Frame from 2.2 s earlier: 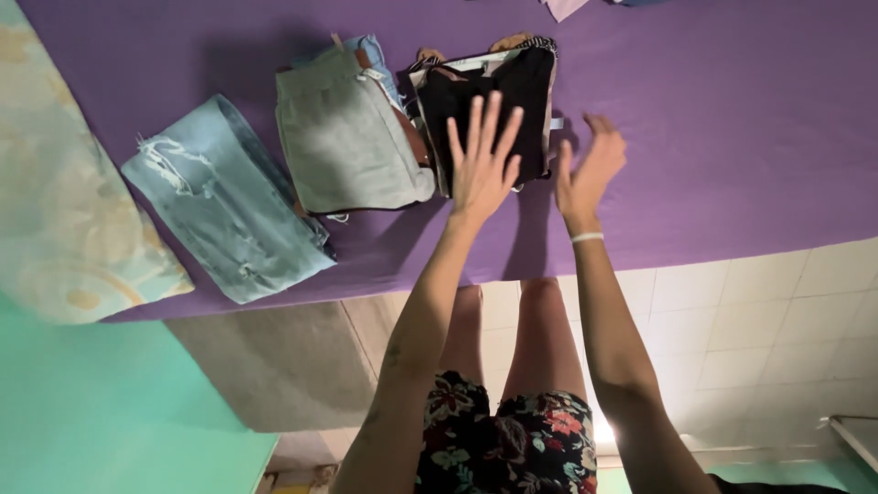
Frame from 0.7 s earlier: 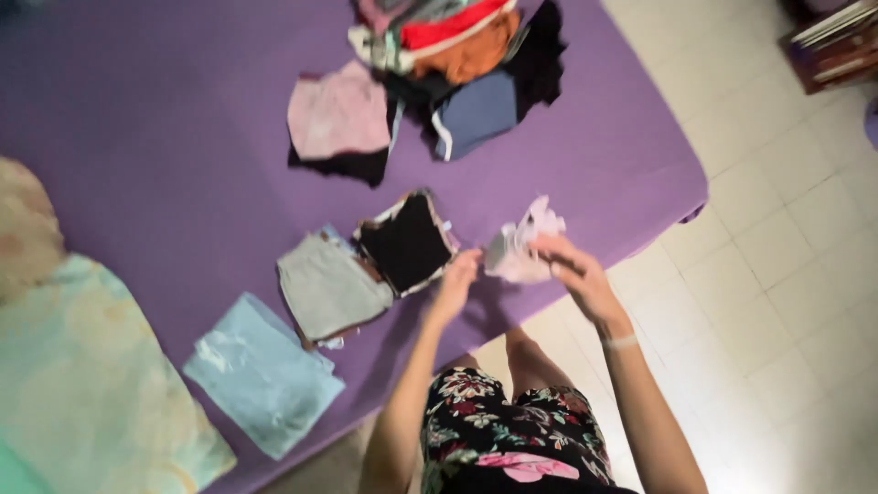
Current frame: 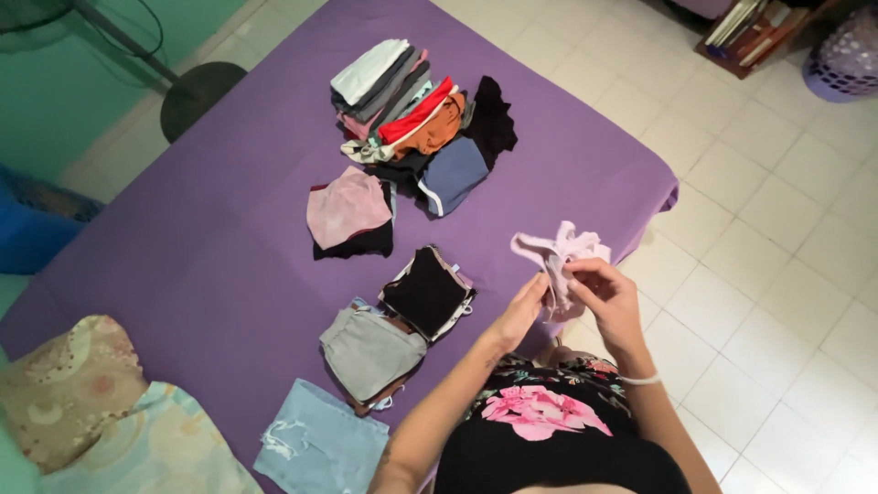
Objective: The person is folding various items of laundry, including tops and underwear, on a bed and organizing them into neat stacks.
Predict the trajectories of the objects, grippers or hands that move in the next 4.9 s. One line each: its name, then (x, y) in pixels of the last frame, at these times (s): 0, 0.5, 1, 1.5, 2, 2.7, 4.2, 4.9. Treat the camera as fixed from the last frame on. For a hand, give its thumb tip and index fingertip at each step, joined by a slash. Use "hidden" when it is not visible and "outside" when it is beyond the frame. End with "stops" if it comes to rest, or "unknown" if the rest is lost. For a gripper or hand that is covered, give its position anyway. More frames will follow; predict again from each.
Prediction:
light pink sleeveless top: (560, 261) (546, 292) (474, 306) (550, 302) (571, 285) (565, 238) (594, 178) (544, 292)
left hand: (546, 278)/(560, 270) (520, 279)/(522, 269) (552, 307)/(559, 299) (516, 291)/(525, 281) (497, 299)/(509, 286) (464, 216)/(465, 214) (503, 174)/(513, 162) (491, 322)/(490, 322)
right hand: (567, 286)/(566, 265) (588, 284)/(600, 275) (558, 301)/(552, 284) (572, 279)/(567, 270) (620, 260)/(618, 247) (662, 221)/(657, 219) (695, 170)/(698, 162) (612, 316)/(606, 315)

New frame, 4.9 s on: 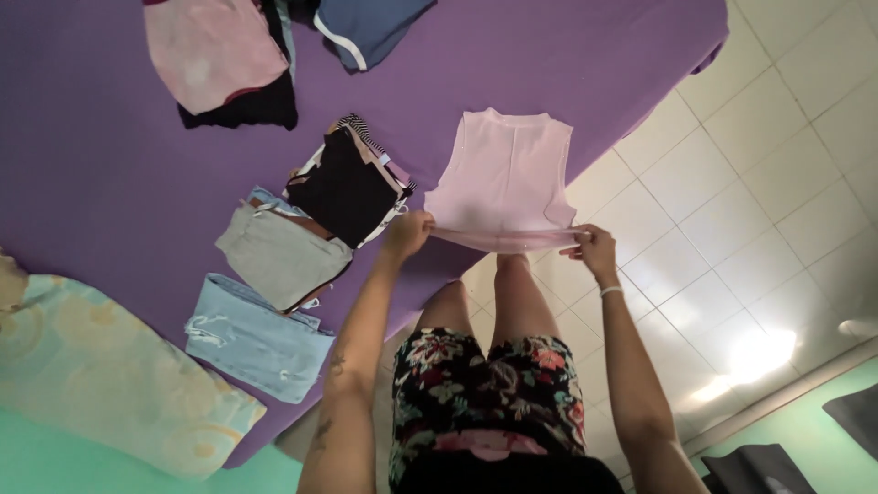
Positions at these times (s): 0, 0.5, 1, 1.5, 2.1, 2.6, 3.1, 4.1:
light pink sleeveless top: (502, 181) (504, 144) (491, 151) (462, 114) (473, 150) (489, 166) (381, 172) (337, 201)
left hand: (431, 221)/(431, 220) (433, 122)/(422, 126) (499, 173)/(499, 183) (435, 147)/(435, 149) (457, 190)/(453, 191) (473, 199)/(468, 200) (341, 202)/(331, 194) (337, 247)/(316, 239)
right hand: (576, 232)/(568, 228) (568, 111)/(575, 98) (500, 139)/(506, 123) (482, 105)/(484, 92) (505, 162)/(510, 157) (511, 175)/(521, 172) (404, 152)/(409, 143) (374, 198)/(372, 174)

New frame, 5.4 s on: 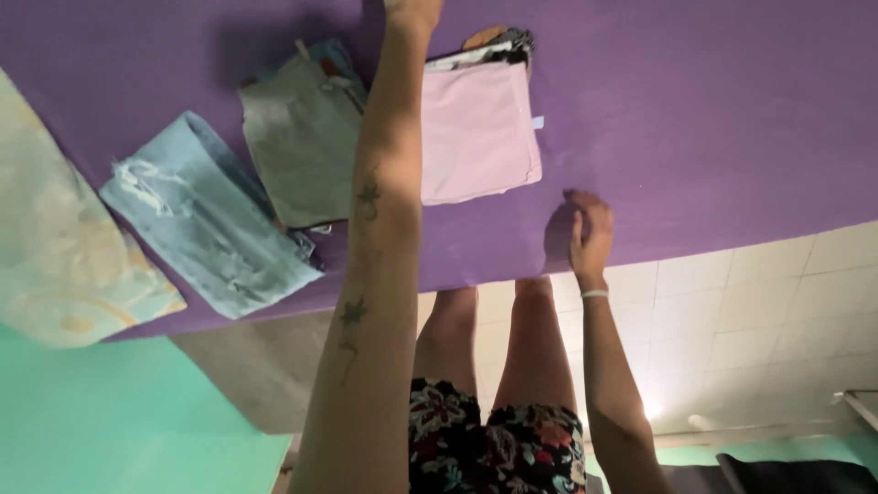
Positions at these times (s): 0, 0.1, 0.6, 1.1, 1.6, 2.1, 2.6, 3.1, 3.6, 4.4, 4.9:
pink and maroon long-sleeve top: hidden hidden (708, 35) outside outside outside outside outside outside outside outside
left hand: (481, 51)/(474, 19) (492, 41)/(487, 6) (658, 146)/(714, 74) outside outside outside outside outside outside outside outside
right hand: (578, 207)/(571, 194) (583, 221)/(575, 207) (664, 282)/(671, 260) outside outside outside outside outside outside outside outside

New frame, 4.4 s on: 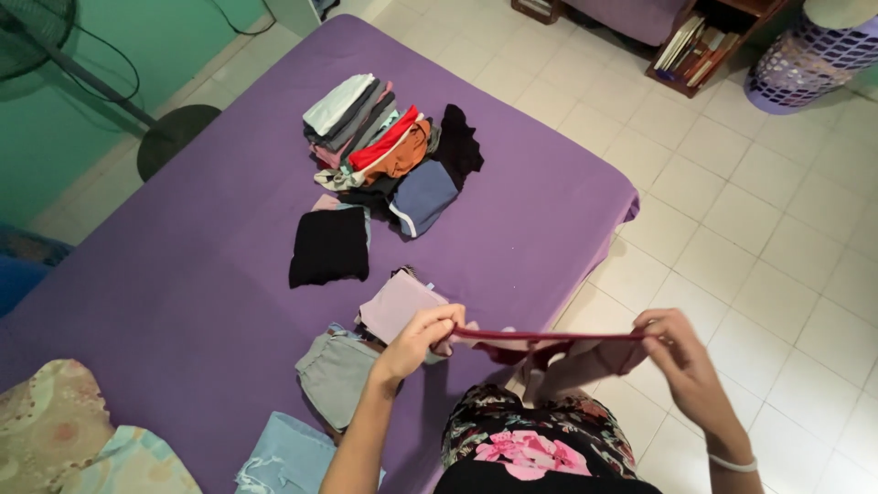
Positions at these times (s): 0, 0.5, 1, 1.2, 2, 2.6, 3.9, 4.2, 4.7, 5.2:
pink and maroon long-sleeve top: (556, 351) (545, 319) (547, 320) (553, 300) (509, 291) (512, 288) (571, 271) (569, 271) (539, 211) (521, 233)
left hand: (456, 327)/(449, 339) (439, 300)/(453, 293) (417, 259)/(429, 255) (404, 252)/(418, 250) (373, 226)/(388, 231) (375, 255)/(393, 258) (442, 225)/(446, 229) (464, 255)/(465, 256) (475, 193)/(473, 179) (480, 315)/(482, 294)
right hand: (644, 342)/(637, 350) (638, 325)/(637, 329) (673, 345)/(660, 327) (691, 329)/(675, 306) (654, 287)/(683, 270) (650, 258)/(665, 252) (743, 260)/(744, 263) (711, 273)/(709, 276) (614, 172)/(614, 170) (556, 267)/(544, 264)

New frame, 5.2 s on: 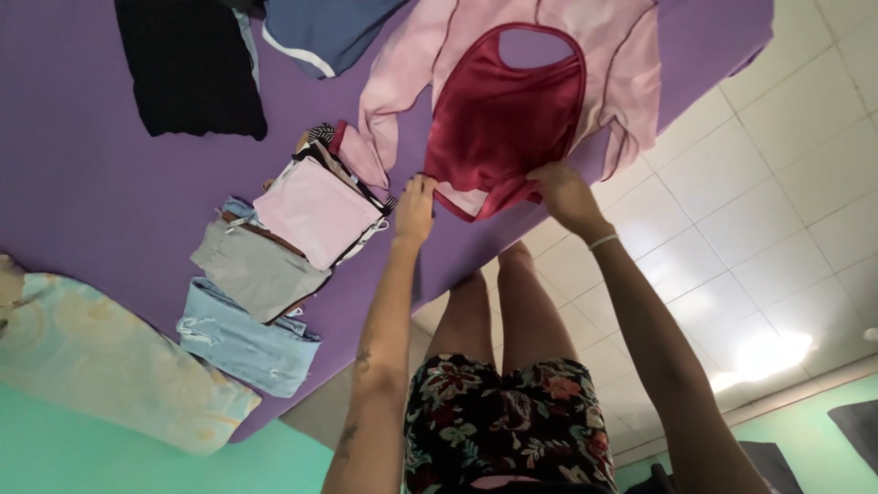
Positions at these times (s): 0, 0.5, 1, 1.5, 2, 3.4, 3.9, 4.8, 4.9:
pink and maroon long-sleeve top: (514, 96) (512, 106) (517, 113) (519, 112) (521, 113) (516, 135) (511, 140) (513, 134) (515, 133)
left hand: (427, 212)/(434, 187) (452, 176)/(452, 175) (434, 153)/(440, 151) (515, 181)/(499, 156) (443, 163)/(441, 158) (433, 217)/(430, 208) (449, 222)/(440, 204) (434, 73)/(422, 42) (442, 59)/(428, 32)
right hand: (546, 186)/(530, 174) (541, 206)/(543, 194) (552, 201)/(559, 176) (550, 209)/(549, 173) (571, 195)/(576, 184) (583, 221)/(589, 232) (570, 213)/(595, 196) (630, 68)/(652, 56) (619, 72)/(644, 76)

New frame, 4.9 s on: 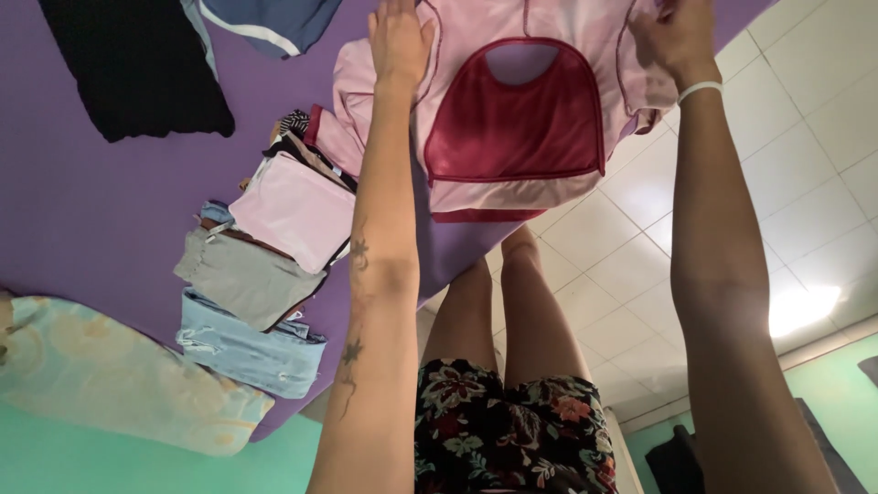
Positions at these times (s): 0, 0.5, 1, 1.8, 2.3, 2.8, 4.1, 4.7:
pink and maroon long-sleeve top: (517, 103) (531, 116) (429, 234) (580, 56) (539, 61) (540, 75) (541, 52) (542, 81)
left hand: (426, 21)/outside (404, 57)/(394, 62) (215, 226)/(208, 230) (552, 30)/outside (464, 144)/(456, 150) (456, 170)/(437, 137) (446, 113)/(448, 122) (434, 140)/(432, 157)
right hand: (638, 17)/(670, 19) (685, 76)/(696, 85) (565, 316)/(563, 321) (673, 153)/(670, 146) (592, 181)/(607, 158) (631, 230)/(628, 224) (656, 81)/(653, 90) (655, 110)/(650, 131)

